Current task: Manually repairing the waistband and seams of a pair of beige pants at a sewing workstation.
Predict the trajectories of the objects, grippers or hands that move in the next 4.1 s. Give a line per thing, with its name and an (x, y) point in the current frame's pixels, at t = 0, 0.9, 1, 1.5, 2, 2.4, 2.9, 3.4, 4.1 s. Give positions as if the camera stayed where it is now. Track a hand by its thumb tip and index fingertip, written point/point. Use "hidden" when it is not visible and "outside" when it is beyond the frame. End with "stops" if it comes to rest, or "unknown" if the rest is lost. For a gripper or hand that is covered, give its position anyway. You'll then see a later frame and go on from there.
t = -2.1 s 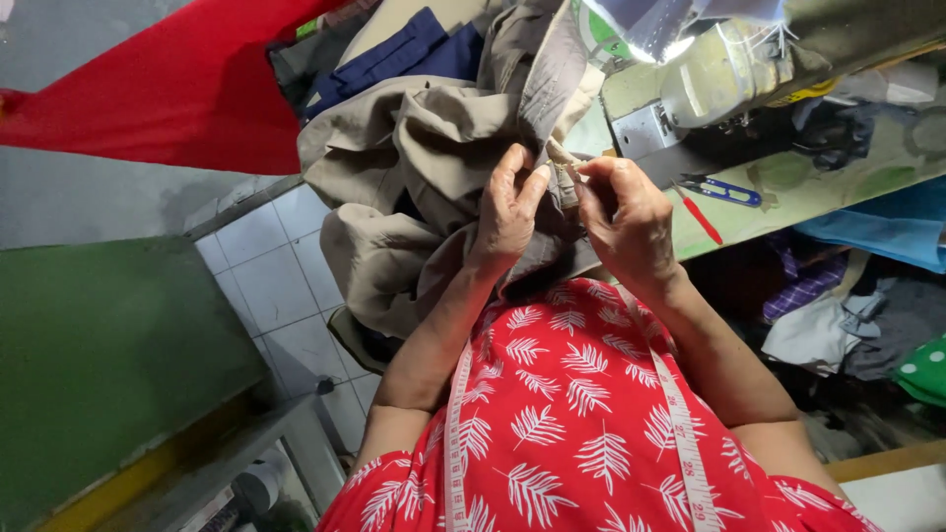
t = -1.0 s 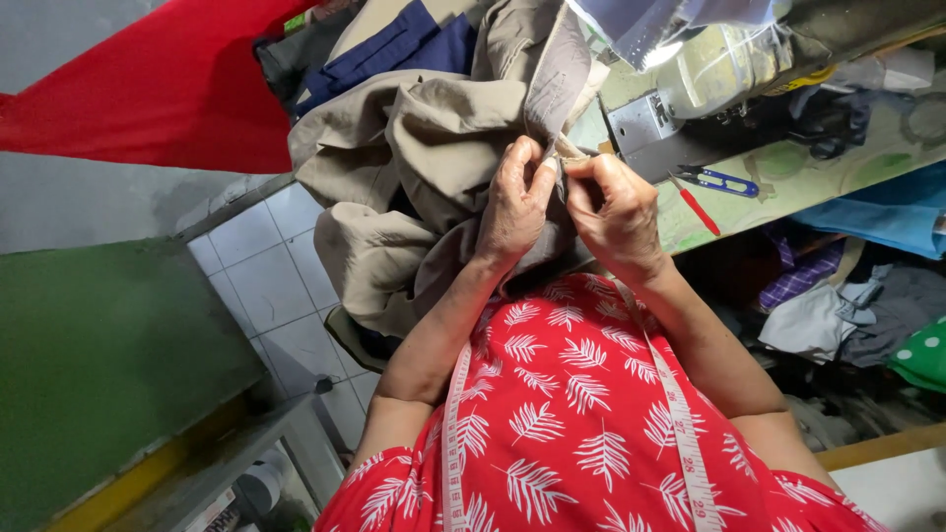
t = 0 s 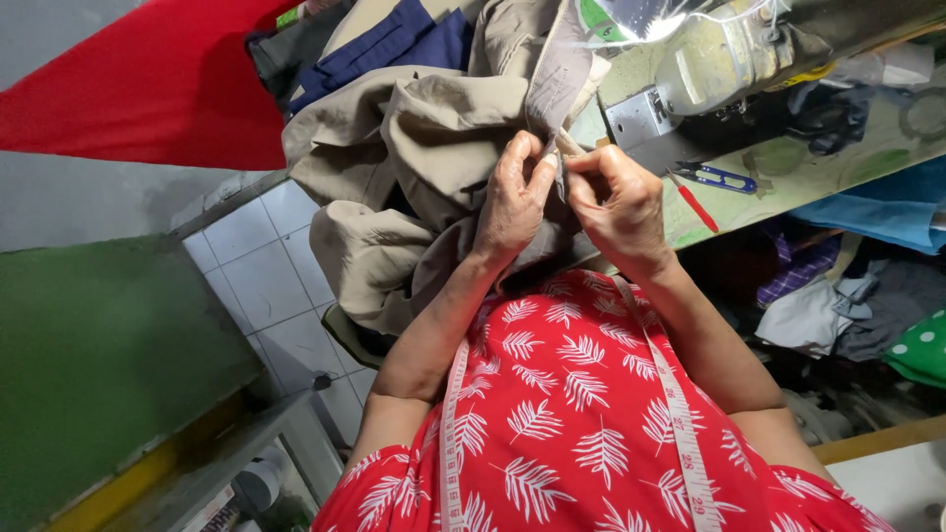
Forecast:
left hand: (549, 158)/(546, 162) (545, 157)/(542, 161) (551, 158)/(546, 163) (542, 156)/(541, 159) (533, 149)/(531, 155) (548, 168)/(534, 164) (532, 162)/(528, 171) (560, 164)/(562, 161) (572, 169)/(566, 175)
right hand: (574, 173)/(572, 167) (569, 186)/(564, 178) (571, 183)/(566, 173) (567, 202)/(560, 187) (558, 174)/(560, 172) (559, 162)/(564, 161) (577, 154)/(584, 155) (587, 151)/(593, 150) (587, 191)/(590, 175)

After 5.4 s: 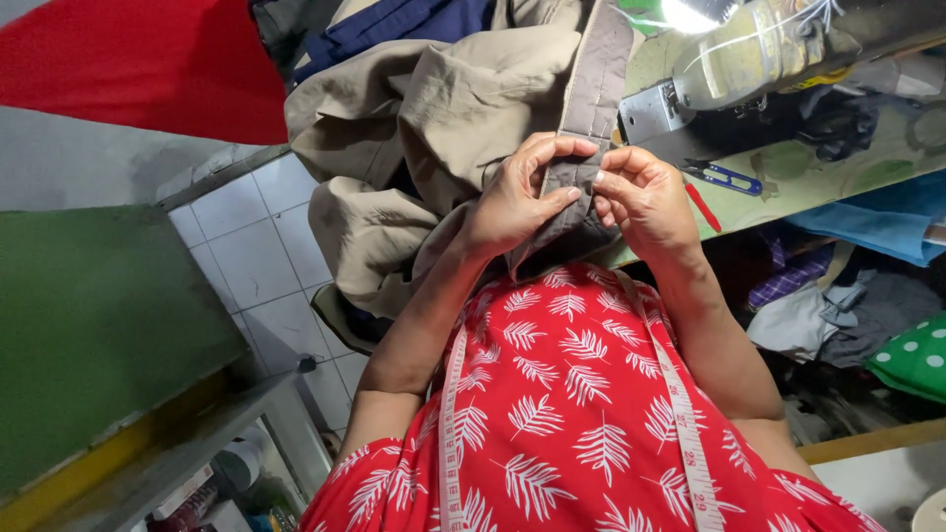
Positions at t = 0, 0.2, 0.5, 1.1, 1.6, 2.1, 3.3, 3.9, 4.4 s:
beige pants: (448, 148) (448, 148) (448, 147) (449, 148) (446, 149) (453, 155) (464, 175) (474, 165) (452, 151)
small metal razor blade: hidden hidden hidden hidden (629, 149) hidden (713, 149) (638, 189) hidden
left hand: (580, 195)/(590, 151) (584, 196)/(595, 152) (584, 195)/(594, 148) (581, 198)/(588, 154) (566, 163)/(570, 148) (540, 116)/(563, 107) (545, 179)/(555, 170) (545, 64)/(543, 78) (502, 138)/(478, 100)
right hand: (591, 175)/(595, 168) (594, 182)/(599, 172) (597, 183)/(603, 175) (592, 186)/(596, 175) (636, 171)/(614, 166) (586, 203)/(581, 181) (680, 179)/(703, 149) (620, 236)/(641, 198) (522, 244)/(533, 226)

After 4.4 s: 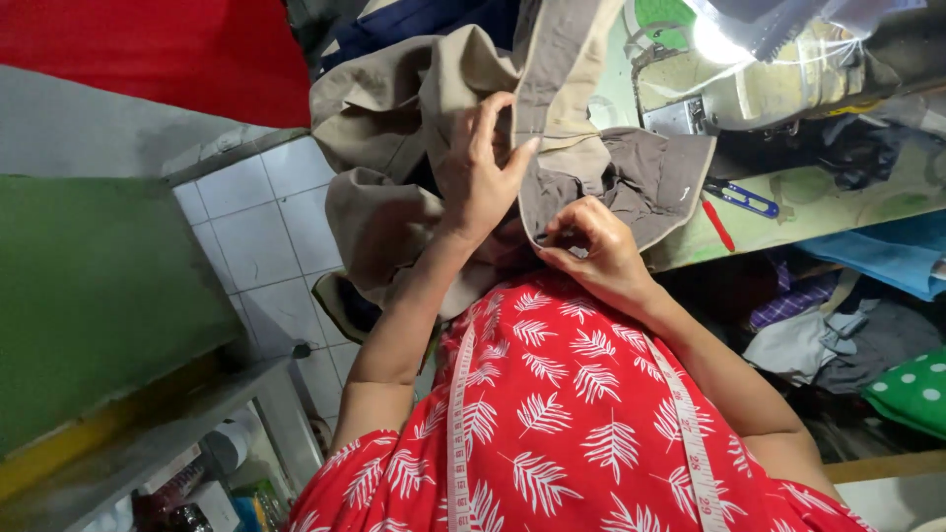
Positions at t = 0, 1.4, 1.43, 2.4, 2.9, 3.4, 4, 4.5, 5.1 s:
beige pants: (480, 151) (478, 139) (478, 139) (495, 139) (495, 146) (496, 148) (503, 141) (510, 142) (503, 148)
left hand: (531, 141)/(512, 102) (596, 140)/(594, 130) (590, 137)/(589, 127) (551, 141)/(565, 135) (563, 163)/(568, 143) (596, 153)/(592, 139) (626, 142)/(630, 125) (657, 146)/(654, 132) (650, 140)/(652, 123)
right hand: (541, 249)/(554, 232) (613, 152)/(625, 149) (613, 154)/(625, 150) (700, 200)/(692, 189) (753, 153)/(764, 144) (730, 211)/(740, 198) (707, 209)/(712, 205) (723, 181)/(721, 171) (679, 159)/(683, 146)

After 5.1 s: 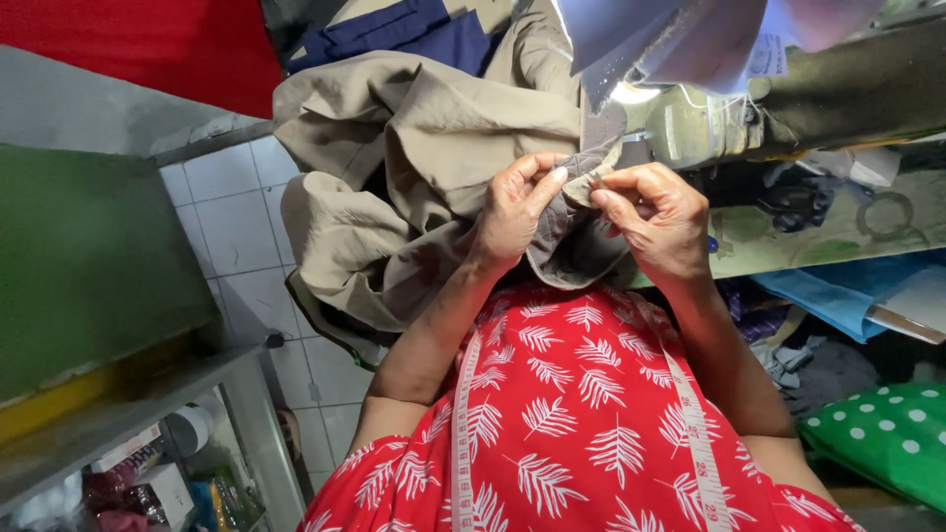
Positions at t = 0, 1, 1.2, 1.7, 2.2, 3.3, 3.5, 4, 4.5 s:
left hand: (576, 171)/(581, 155) (565, 171)/(570, 158) (570, 173)/(577, 160) (577, 177)/(584, 162) (574, 179)/(581, 164) (573, 190)/(572, 180) (574, 184)/(573, 185) (563, 167)/(564, 163) (551, 149)/(552, 142)
right hand: (600, 191)/(604, 180) (599, 182)/(591, 184) (594, 186)/(594, 184) (596, 186)/(597, 186) (602, 190)/(598, 189) (603, 188)/(611, 156) (584, 189)/(589, 186) (586, 192)/(595, 186) (588, 216)/(598, 214)

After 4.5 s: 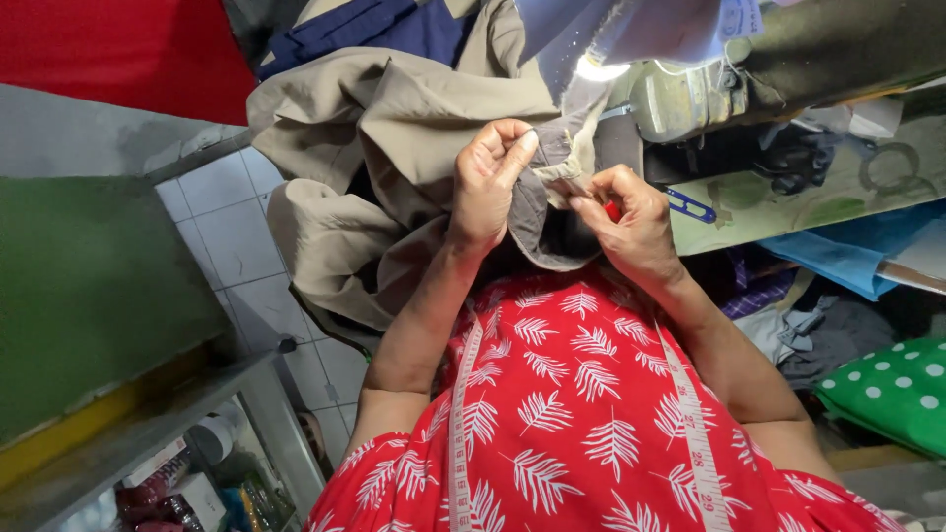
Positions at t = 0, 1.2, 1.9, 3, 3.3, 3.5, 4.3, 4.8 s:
red seam ripper: (612, 211) (588, 179) hidden hidden (701, 175) stops
blue thread snips: (687, 205) (687, 205) (687, 205) (660, 196) (656, 195) (649, 193) (592, 175) (612, 157)
left hand: (532, 135)/(532, 127) (543, 171)/(535, 155) (533, 178)/(525, 184) (522, 173)/(517, 169) (525, 172)/(520, 167) (533, 169)/(528, 164) (534, 152)/(528, 154) (558, 156)/(552, 156)
right hand: (576, 200)/(586, 198) (554, 173)/(566, 177) (547, 170)/(555, 172) (674, 150)/(682, 136) (656, 207)/(662, 183) (672, 200)/(669, 191) (585, 171)/(597, 153) (600, 156)/(611, 143)

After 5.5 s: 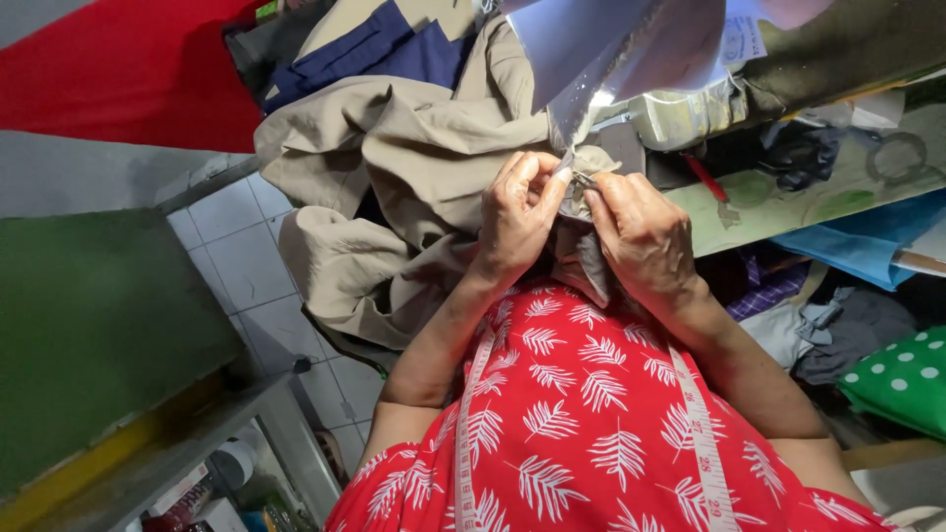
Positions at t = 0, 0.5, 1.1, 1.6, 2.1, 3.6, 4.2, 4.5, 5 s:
blue thread snips: (588, 182) (584, 178) (586, 178) hidden hidden (579, 188) (579, 184) (577, 182) (615, 194)

